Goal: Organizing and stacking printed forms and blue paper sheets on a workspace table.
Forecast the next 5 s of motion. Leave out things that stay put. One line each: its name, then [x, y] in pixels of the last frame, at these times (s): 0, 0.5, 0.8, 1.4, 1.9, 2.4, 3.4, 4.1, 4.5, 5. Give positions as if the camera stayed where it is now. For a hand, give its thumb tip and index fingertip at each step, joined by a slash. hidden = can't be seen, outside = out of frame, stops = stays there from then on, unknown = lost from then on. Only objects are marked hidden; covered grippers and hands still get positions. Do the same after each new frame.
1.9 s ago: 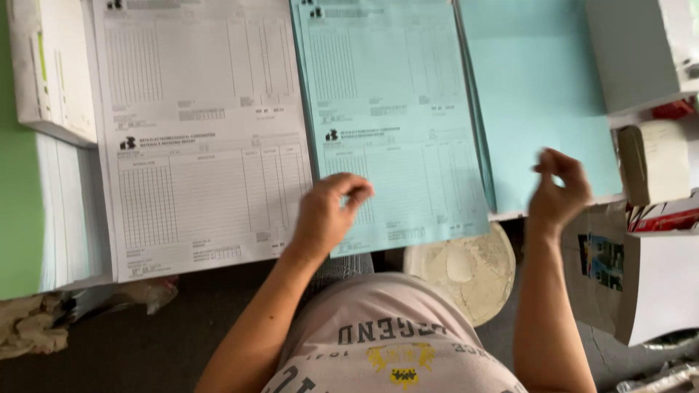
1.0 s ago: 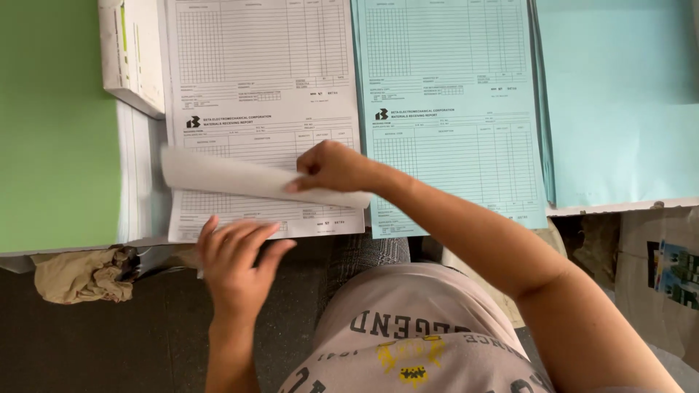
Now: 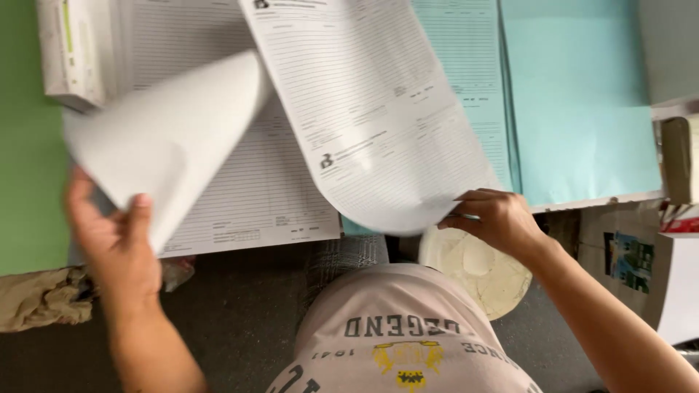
white printed form: [366, 109] [386, 80] [396, 68] [368, 65] [328, 62] [382, 95] [380, 35] hidden hidden [383, 120]
white printed form: [175, 142] [191, 40] [279, 36] [354, 100] [350, 201] [308, 164] [302, 29] hidden hidden [254, 94]
white printed form: [257, 186] [257, 186] [257, 186] [257, 186] [257, 186] [257, 186] [223, 141] [148, 95] [374, 101] [324, 210]
blue printed form: [475, 82] [417, 172] [427, 151] [564, 36] [505, 44] [512, 163] hidden hidden hidden [376, 63]
blue printed form: hidden [415, 209] [415, 209] [415, 209] [415, 209] [415, 209] [464, 99] [522, 74] [469, 44] [396, 3]
blue printed form: hidden hidden hidden hidden hidden hidden [408, 172] [408, 172] [408, 172] [459, 222]
left hand: [141, 193]/[91, 163] [241, 148]/[220, 84] [297, 123]/[318, 63] [418, 204]/[435, 180] [415, 227]/[417, 220] [435, 210]/[435, 202] [209, 224]/[206, 216] [149, 146]/[144, 118] [389, 212]/[400, 197] [432, 220]/[411, 211]
right hand: [454, 215]/[455, 208] [475, 188]/[478, 180] [471, 180]/[479, 172] [656, 27]/outside [423, 161]/[411, 121] [452, 203]/[450, 185] [527, 131]/[541, 115] [602, 68]/[619, 43] [582, 82]/[619, 2] [448, 189]/[426, 182]

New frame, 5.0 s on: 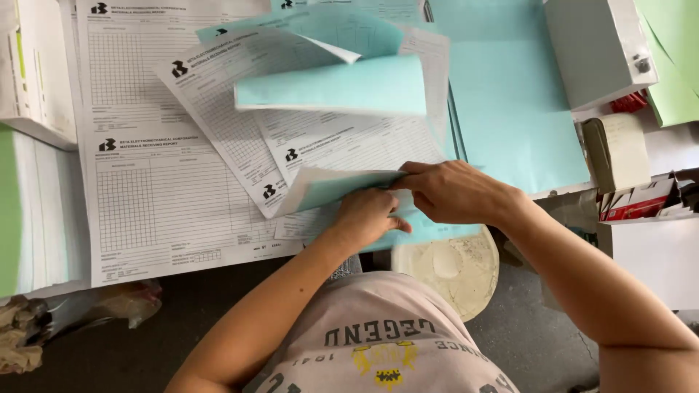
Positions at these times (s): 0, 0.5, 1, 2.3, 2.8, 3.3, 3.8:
white printed form: [349, 136] [316, 112] hidden hidden hidden hidden hidden
blue printed form: [333, 85] [340, 70] hidden hidden hidden hidden hidden
blue printed form: [349, 31] [364, 14] hidden hidden hidden hidden hidden
blue printed form: [431, 227] [359, 163] [320, 54] [390, 153] [348, 119] [529, 136] hidden
stack of blue and white sheets: [508, 93] [508, 93] [508, 93] [508, 93] [508, 93] [508, 93] [623, 106]
left hand: [406, 227]/[387, 220] [396, 217]/[407, 205] [304, 147]/[257, 117] [139, 200]/[32, 152] [222, 136]/[158, 87] [445, 188]/[449, 152] [477, 219]/[491, 195]
right hand: [417, 196]/[396, 191] [415, 161]/[413, 156] [495, 126]/[492, 94] [516, 176]/[540, 157] [490, 180]/[496, 178] [553, 197]/[552, 196] [535, 189]/[563, 200]

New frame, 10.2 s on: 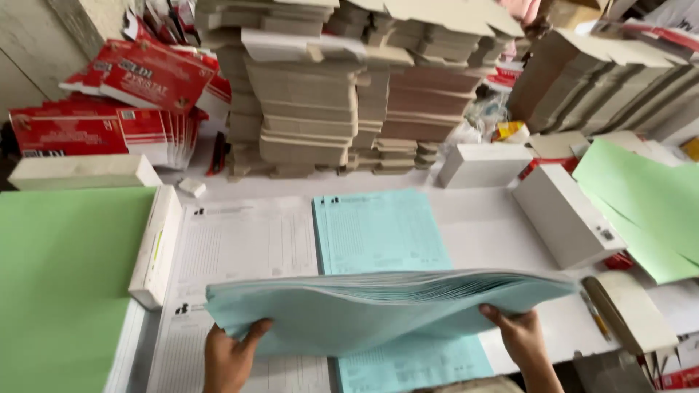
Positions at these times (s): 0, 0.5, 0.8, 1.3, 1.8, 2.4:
stack of blue and white sheets: [382, 311] [363, 279] [381, 293] [385, 296] [403, 285] [398, 268]
left hand: [267, 315]/[251, 294] [304, 255]/[294, 237] [315, 290]/[330, 269] [267, 288]/[274, 286] [280, 302]/[259, 278] [294, 272]/[274, 260]
right hand: [486, 304]/[492, 289] [429, 275]/[437, 251] [434, 284]/[443, 257] [515, 313]/[509, 310] [534, 306]/[533, 295] [503, 277]/[506, 269]

